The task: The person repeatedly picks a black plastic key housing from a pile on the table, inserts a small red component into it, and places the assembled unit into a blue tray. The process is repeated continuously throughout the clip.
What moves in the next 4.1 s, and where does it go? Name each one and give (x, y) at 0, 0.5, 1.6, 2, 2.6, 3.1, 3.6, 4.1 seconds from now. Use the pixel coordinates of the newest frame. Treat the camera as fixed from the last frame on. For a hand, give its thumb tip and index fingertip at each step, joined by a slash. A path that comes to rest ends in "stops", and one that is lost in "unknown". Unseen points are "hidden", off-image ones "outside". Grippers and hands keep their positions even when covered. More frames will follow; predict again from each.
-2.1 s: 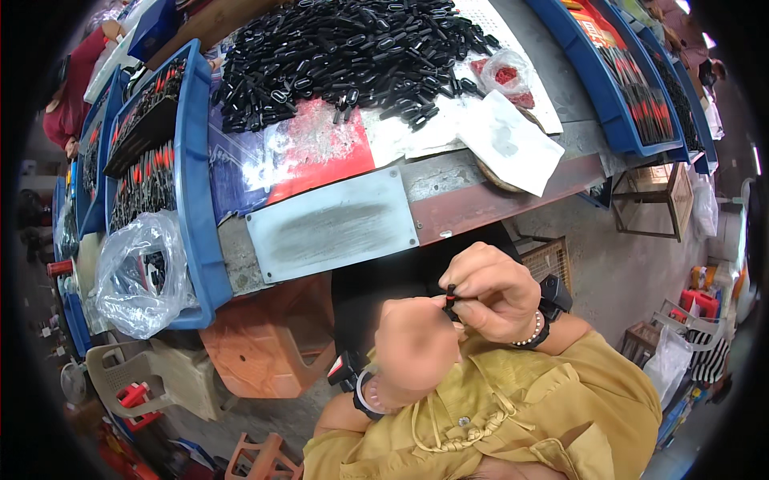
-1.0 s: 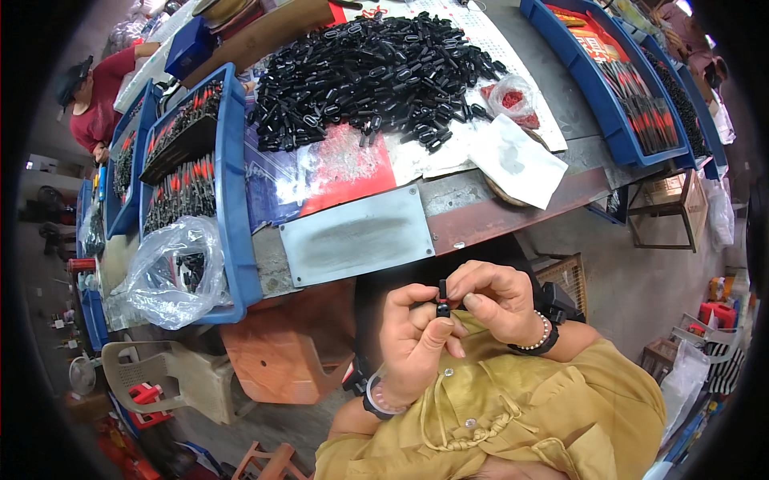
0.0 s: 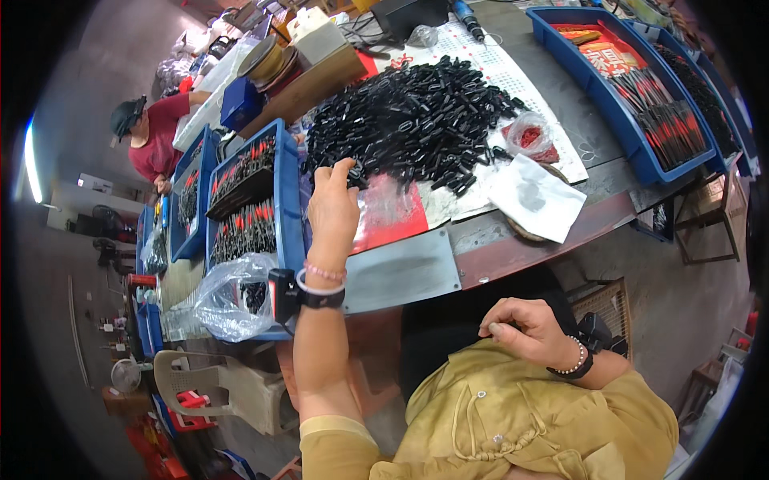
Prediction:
black plastic key housing: hidden (364, 190) (457, 309) (454, 317) (432, 327) (442, 322) (453, 326) (460, 329)
left hand: (352, 188)/(350, 164) (365, 201)/(362, 187) (448, 315)/(448, 300) (441, 313)/(445, 309) (432, 321)/(431, 319) (440, 318)/(454, 308) (454, 320)/(465, 313) (463, 323)/(474, 319)
right hand: (495, 327)/(488, 328) (506, 314)/(500, 314) (476, 316)/(472, 299) (571, 183)/(569, 176) (516, 141)/(522, 142) (519, 135)/(521, 132) (521, 132)/(524, 127) (527, 126)/(523, 124)

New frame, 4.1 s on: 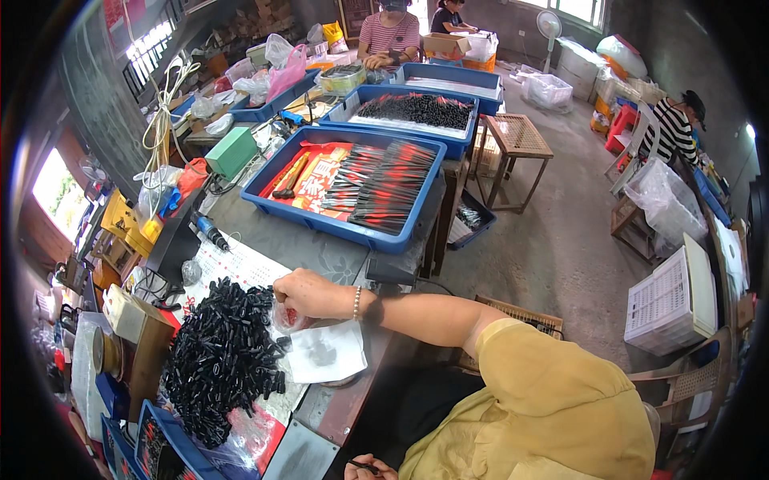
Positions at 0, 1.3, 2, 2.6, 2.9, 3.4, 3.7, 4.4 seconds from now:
left hand: (363, 463)/(369, 454) (376, 467)/(376, 456) (367, 467)/(368, 456) (373, 465)/(373, 454) (375, 464)/(372, 455) (380, 468)/(371, 463) (387, 470)/(375, 465) (392, 470)/(368, 461)
right hand: (288, 301)/(285, 301) (293, 304)/(291, 302) (289, 296)/(288, 294) (280, 293)/(284, 296) (332, 407)/(336, 406) (361, 451)/(364, 452) (369, 455)/(371, 454) (381, 464)/(374, 462)

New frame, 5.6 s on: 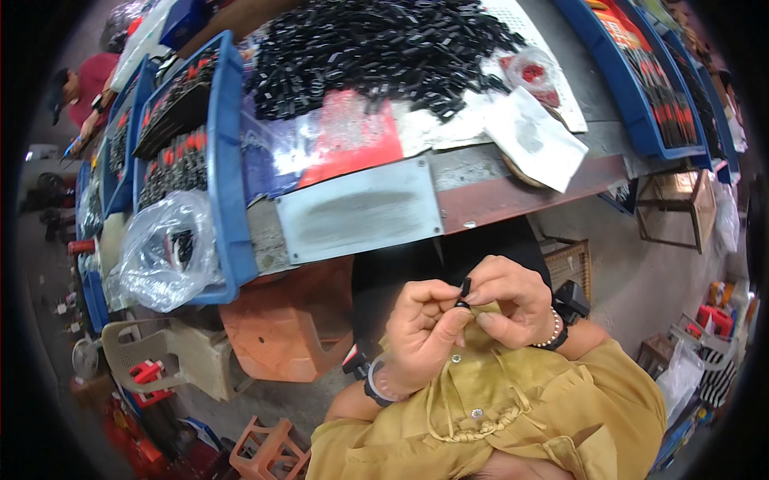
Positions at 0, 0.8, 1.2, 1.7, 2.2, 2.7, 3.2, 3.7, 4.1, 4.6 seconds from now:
black plastic key housing: (464, 295) (160, 249) hidden hidden hidden hidden hidden hidden hidden hidden
left hand: (460, 312)/(448, 294) (164, 265)/(151, 257) (352, 299)/(349, 293) (352, 310)/(358, 306) (346, 322)/(359, 316) (345, 290)/(358, 287) (299, 150)/(309, 149) (373, 80)/(375, 78) (447, 71)/(447, 66) (534, 98)/(536, 91)
right hand: (478, 312)/(472, 297) (481, 285)/(476, 282) (514, 255)/(507, 255) (553, 247)/(550, 247) (543, 280)/(537, 282) (524, 289)/(522, 289) (513, 290)/(509, 299) (563, 264)/(556, 273) (659, 252)/(654, 248) (618, 211)/(585, 166)

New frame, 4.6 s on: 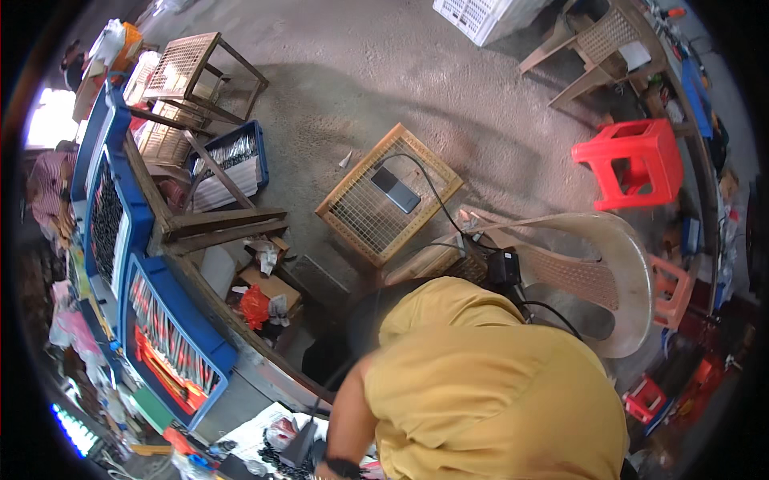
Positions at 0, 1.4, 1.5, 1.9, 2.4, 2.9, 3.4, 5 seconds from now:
black plastic key housing: hidden hidden hidden hidden (393, 463) (395, 451) (399, 446) hidden
left hand: (305, 446)/(296, 439) (406, 473)/(398, 472) (406, 469)/(399, 467) (405, 455)/(397, 452) (408, 454)/(394, 460) (403, 453)/(395, 453) (407, 452)/(393, 443) outside
right hand: outside (328, 479)/(325, 478) (345, 463)/(344, 466) (344, 450)/(343, 453) (391, 457)/(388, 461) (286, 447)/(283, 445) (281, 426)/(278, 423) (261, 431)/(256, 426)

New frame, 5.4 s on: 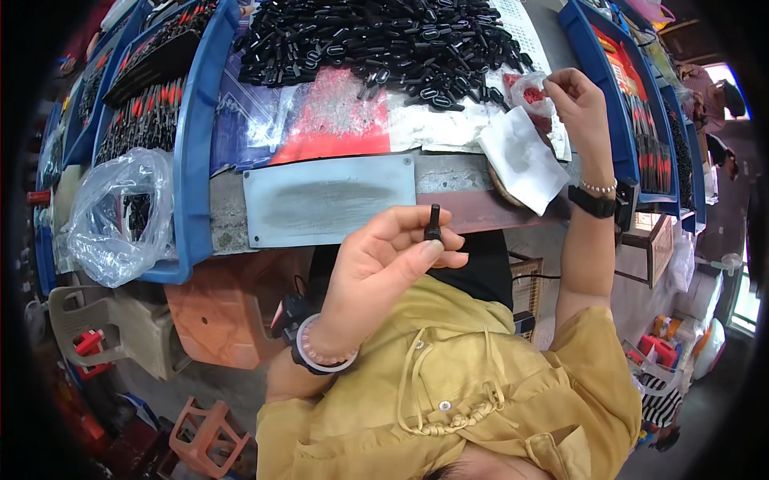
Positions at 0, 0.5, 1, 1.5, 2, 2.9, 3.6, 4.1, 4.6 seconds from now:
black plastic key housing: (433, 227) (452, 247) (445, 240) (448, 255) (453, 257) (452, 198) (432, 199) (436, 217) (115, 198)
small red ring: hidden hidden (457, 223) (458, 233) (459, 243) hidden (433, 199) (440, 212) hidden
left hand: (428, 243)/(437, 217) (438, 257)/(439, 238) (431, 255)/(428, 237) (439, 272)/(433, 233) (443, 276)/(434, 242) (443, 213)/(427, 192) (420, 211)/(412, 187) (437, 232)/(427, 199) (109, 197)/(98, 180)
right hand: (546, 81)/(547, 83) (454, 208)/(448, 206) (465, 217)/(456, 213) (458, 246)/(467, 238) (456, 249)/(474, 241) (464, 211)/(461, 197) (465, 187)/(455, 162) (462, 193)/(457, 190) (492, 171)/(477, 174)

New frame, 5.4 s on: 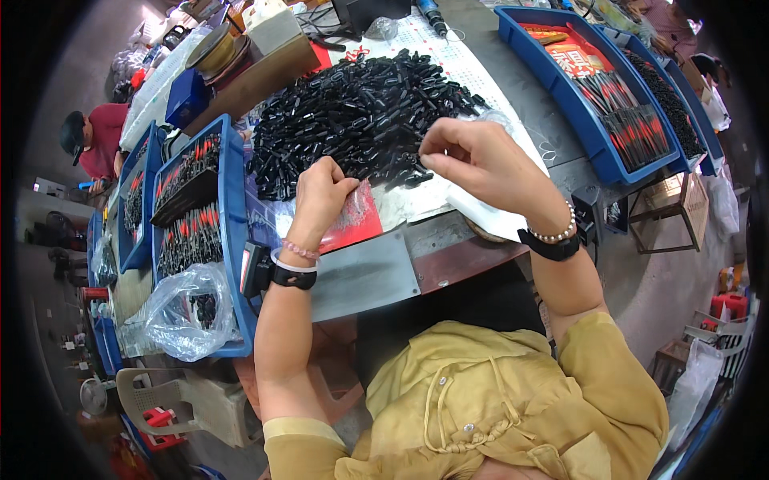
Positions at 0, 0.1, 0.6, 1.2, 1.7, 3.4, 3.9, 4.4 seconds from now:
black plastic key housing: hidden hidden (373, 240) (447, 248) (457, 241) (407, 252) (408, 241) (419, 248)
left hand: (354, 181)/(338, 182) (351, 183)/(338, 182) (375, 245)/(362, 228) (238, 442)/(162, 389) (280, 459)/(202, 432) (403, 261)/(412, 243) (394, 244)/(414, 228) (410, 255)/(424, 234)
right hand: (428, 159)/(431, 154) (429, 173)/(430, 166) (408, 269)/(408, 250) (452, 221)/(454, 247) (467, 214)/(464, 236) (621, 409)/(608, 412) (493, 133)/(497, 131) (498, 125)/(502, 125)

